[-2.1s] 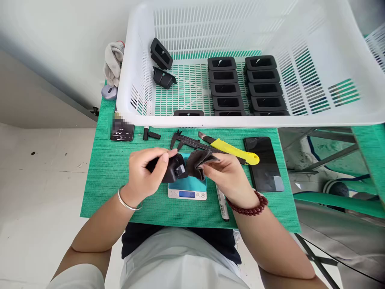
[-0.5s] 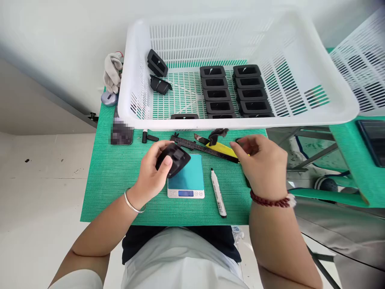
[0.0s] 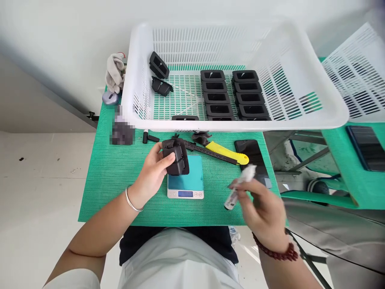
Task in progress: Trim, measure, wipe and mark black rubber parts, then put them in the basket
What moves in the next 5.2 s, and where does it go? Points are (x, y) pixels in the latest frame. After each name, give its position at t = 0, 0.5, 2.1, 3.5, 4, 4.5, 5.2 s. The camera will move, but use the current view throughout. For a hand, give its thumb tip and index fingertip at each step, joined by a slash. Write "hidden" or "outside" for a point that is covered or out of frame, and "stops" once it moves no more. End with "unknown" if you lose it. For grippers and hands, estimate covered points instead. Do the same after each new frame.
black rubber part: (176, 157) (173, 153) (175, 150) (191, 160) (179, 151) (174, 150) (182, 155)
white marker pen: (240, 187) (233, 180) (236, 183) (227, 167) (230, 181) (222, 174) (237, 168)
left hand: (175, 153)/(171, 149) (180, 156)/(167, 151) (180, 157)/(173, 148) (194, 177)/(187, 160) (189, 167)/(180, 152) (186, 165)/(178, 148) (185, 164)/(177, 150)
right hand: (237, 191)/(230, 188) (218, 164)/(205, 172) (222, 174)/(211, 161) (213, 159)/(223, 147) (202, 169)/(202, 160) (205, 165)/(203, 156) (223, 162)/(226, 147)

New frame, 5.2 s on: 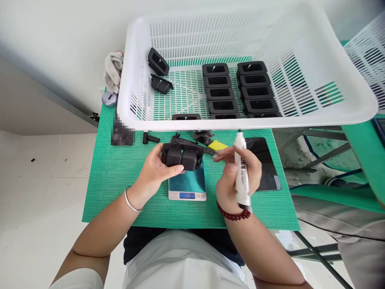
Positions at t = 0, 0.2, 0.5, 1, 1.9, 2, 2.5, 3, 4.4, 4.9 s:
black rubber part: (182, 157) (179, 155) (180, 154) (185, 157) (217, 53) (197, 63) (186, 101) (186, 101) (188, 106) (188, 106)
black rubber part: (161, 84) (161, 84) (161, 84) (161, 84) (161, 84) (161, 84) (161, 84) (161, 84) (187, 173) (189, 176)
white marker pen: (242, 169) (249, 184) (242, 184) (225, 192) (223, 195) stops
left hand: (184, 167)/(176, 152) (182, 163)/(174, 151) (184, 164)/(174, 152) (184, 167)/(176, 146) (187, 80)/(218, 44) (173, 85)/(189, 59) (161, 107)/(168, 110) (167, 109)/(176, 111) (169, 179)/(179, 175) (165, 165)/(172, 153)
right hand: (226, 164)/(228, 149) (234, 168)/(220, 158) (222, 168)/(211, 161) (223, 186)/(213, 173) (229, 85)/(198, 73) (205, 89)/(195, 74) (192, 119)/(190, 105) (192, 113)/(191, 105) (207, 182)/(195, 176) (236, 148)/(223, 150)

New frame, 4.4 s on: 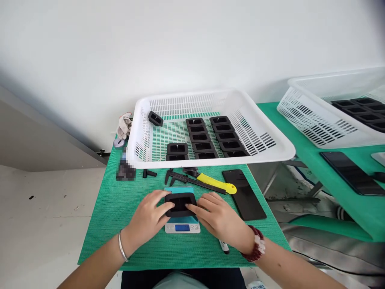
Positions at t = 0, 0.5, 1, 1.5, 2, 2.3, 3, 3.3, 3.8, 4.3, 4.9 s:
black rubber part: (180, 204) (181, 205) (181, 205) (181, 206) (177, 200) (158, 187) (147, 185) (158, 186) (163, 191) (162, 192) (161, 193)
yellow utility knife: (214, 182) (207, 179) (208, 180) (213, 182) (212, 181) (213, 182) (217, 189) (218, 188) (200, 203) (200, 205) (199, 207)
left hand: (166, 210)/(173, 206) (160, 196)/(167, 185) (161, 199)/(167, 187) (178, 216)/(180, 194) (171, 208)/(171, 185) (152, 181)/(159, 177) (144, 174)/(154, 176) (153, 178)/(156, 176) (159, 184)/(162, 179) (157, 184)/(161, 179) (155, 184)/(161, 179)
right hand: (196, 211)/(186, 205) (214, 181)/(205, 183) (208, 179)/(206, 184) (200, 186)/(196, 181) (208, 181)/(206, 176) (208, 186)/(206, 175) (212, 189)/(209, 182) (209, 190)/(209, 181) (191, 207)/(194, 199) (192, 206)/(195, 199) (190, 209)/(194, 201)

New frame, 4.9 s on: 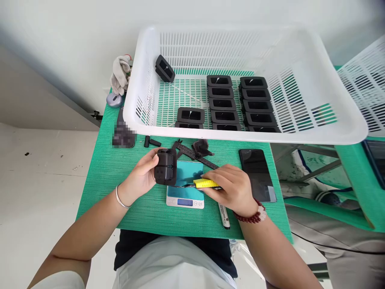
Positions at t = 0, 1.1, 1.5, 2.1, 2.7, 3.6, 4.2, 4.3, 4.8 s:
black rubber part: (166, 167) (167, 170) (169, 175) (169, 173) (166, 165) (169, 178) (166, 164) (165, 162) (165, 158)
yellow utility knife: (206, 184) (211, 179) (214, 172) (216, 173) (206, 181) (215, 175) (206, 181) (206, 179) (211, 174)
left hand: (160, 156)/(167, 150) (161, 161)/(169, 154) (164, 163)/(171, 157) (166, 169)/(171, 156) (160, 156)/(166, 153) (166, 170)/(172, 164) (157, 154)/(162, 149) (156, 153)/(160, 148) (155, 152)/(159, 152)
right hand: (198, 187)/(204, 179) (204, 179)/(208, 174) (204, 174)/(210, 170) (205, 175)/(209, 171) (199, 183)/(202, 176) (205, 176)/(211, 171) (199, 182)/(204, 176) (199, 181)/(205, 175) (202, 174)/(210, 171)

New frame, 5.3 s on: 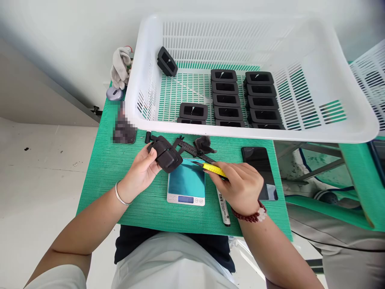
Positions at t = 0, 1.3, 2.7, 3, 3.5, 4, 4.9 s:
black rubber part: (166, 154) (166, 154) (166, 156) (165, 156) (164, 157) (164, 158) (167, 171)
left hand: (156, 148)/(161, 147) (155, 145)/(161, 145) (155, 148)/(162, 145) (155, 147)/(161, 144) (155, 147)/(163, 146) (155, 148)/(163, 148) (163, 157)/(172, 161)

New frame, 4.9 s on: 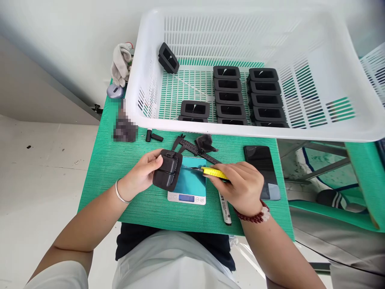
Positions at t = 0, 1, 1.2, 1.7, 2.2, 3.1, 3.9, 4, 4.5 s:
black rubber part: (168, 169) (167, 167) (167, 169) (167, 172) (167, 161) (168, 166) (166, 165) (166, 166) (168, 173)
yellow utility knife: (214, 173) (212, 173) (217, 171) (225, 168) (221, 169) (212, 173) (215, 171) (210, 176) (216, 174)
left hand: (163, 155)/(173, 160) (164, 152)/(174, 160) (164, 155)/(174, 165) (165, 161)/(174, 167) (161, 152)/(171, 153) (169, 164)/(169, 159) (168, 163)/(168, 158) (169, 164)/(168, 159) (166, 171)/(170, 166)
right hand: (203, 175)/(211, 171) (203, 173)/(212, 170) (207, 170)/(216, 169) (215, 167)/(219, 163) (214, 169)/(214, 164) (206, 174)/(208, 171) (206, 172)/(208, 170) (205, 174)/(207, 171) (208, 175)/(208, 172)

